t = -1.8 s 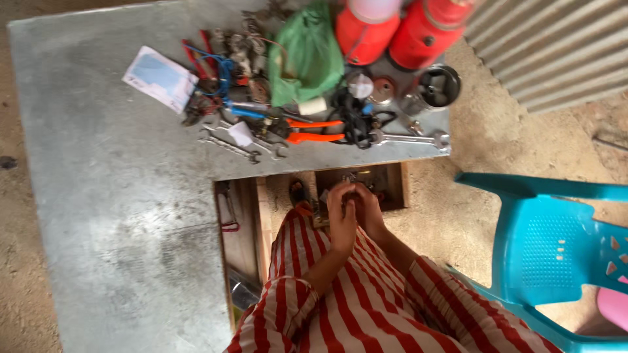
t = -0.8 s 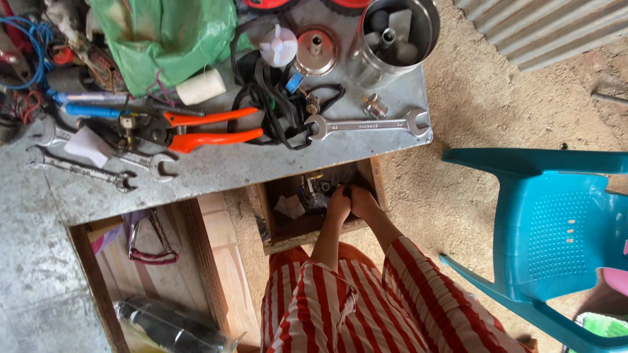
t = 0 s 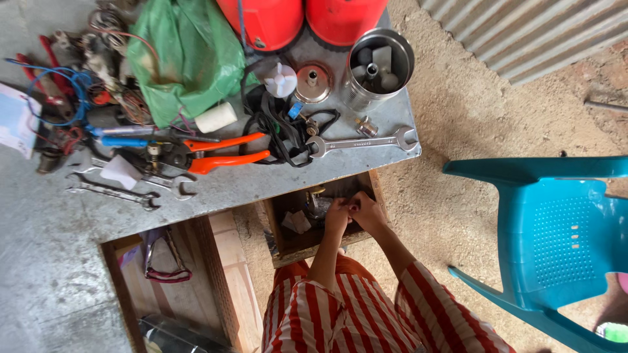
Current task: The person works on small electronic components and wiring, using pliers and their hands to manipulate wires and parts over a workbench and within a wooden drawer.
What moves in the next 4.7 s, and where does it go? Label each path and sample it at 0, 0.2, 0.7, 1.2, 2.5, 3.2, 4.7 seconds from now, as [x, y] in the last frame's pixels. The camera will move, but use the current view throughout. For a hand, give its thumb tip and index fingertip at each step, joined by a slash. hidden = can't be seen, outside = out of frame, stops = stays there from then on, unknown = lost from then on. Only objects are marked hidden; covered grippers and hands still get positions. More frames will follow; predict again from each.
small round red-capped component: [353, 208] [351, 220] [271, 213] [76, 168] [42, 162] [27, 166] hidden
left hand: [348, 204]/[348, 199] [350, 208]/[350, 202] [269, 207]/[274, 194] [83, 194]/[87, 169] [62, 185]/[65, 163] [186, 223]/[187, 200] [329, 203]/[316, 198]
right hand: [349, 211]/[355, 202] [350, 218]/[355, 207] [282, 218]/[281, 196] [98, 164]/[94, 143] [90, 162]/[63, 141] [201, 202]/[184, 199] [332, 204]/[325, 196]

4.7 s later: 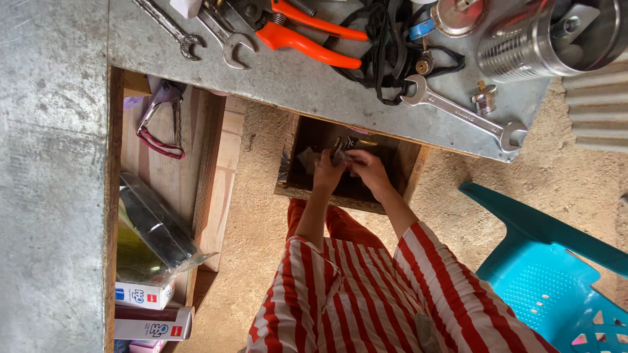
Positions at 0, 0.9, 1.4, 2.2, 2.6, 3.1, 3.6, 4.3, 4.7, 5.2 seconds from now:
small brass and metal fittings: [342, 144] [342, 144] [342, 144] [342, 144] [334, 150] [344, 155] [343, 158] [360, 190] [405, 245] [214, 11]
left hand: [344, 164]/[332, 152] [336, 180]/[331, 166] [338, 158]/[341, 156] [324, 154]/[329, 154] [327, 166]/[325, 151] [340, 166]/[341, 156] [339, 164]/[336, 155] [344, 184]/[352, 167] [355, 192]/[371, 167] [244, 60]/[252, 18]
right hand: [350, 166]/[346, 154] [347, 180]/[356, 169] [345, 170]/[349, 154] [353, 164]/[354, 149] [337, 165]/[346, 137] [342, 162]/[347, 151] [345, 165]/[344, 157] [366, 181]/[362, 168] [401, 197]/[392, 175] [281, 30]/[271, 8]

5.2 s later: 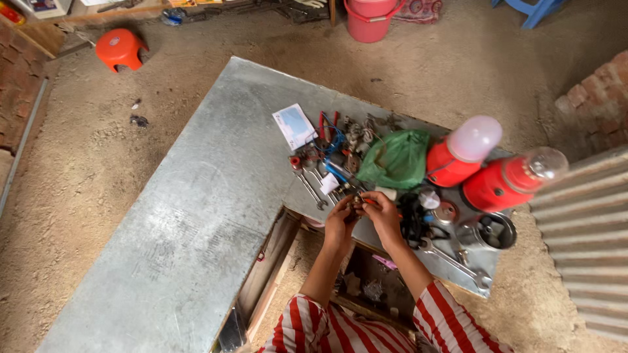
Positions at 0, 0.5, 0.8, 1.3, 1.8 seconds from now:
small brass and metal fittings: [357, 201] [311, 163] [296, 153] [286, 154] [282, 155]
left hand: [347, 210]/[352, 197] [305, 170]/[308, 158] [293, 160]/[293, 150] [279, 160]/[274, 155] [283, 159]/[274, 154]
right hand: [365, 204]/[362, 197] [315, 163]/[312, 156] [300, 152]/[297, 148] [296, 152]/[290, 148] [293, 152]/[289, 148]

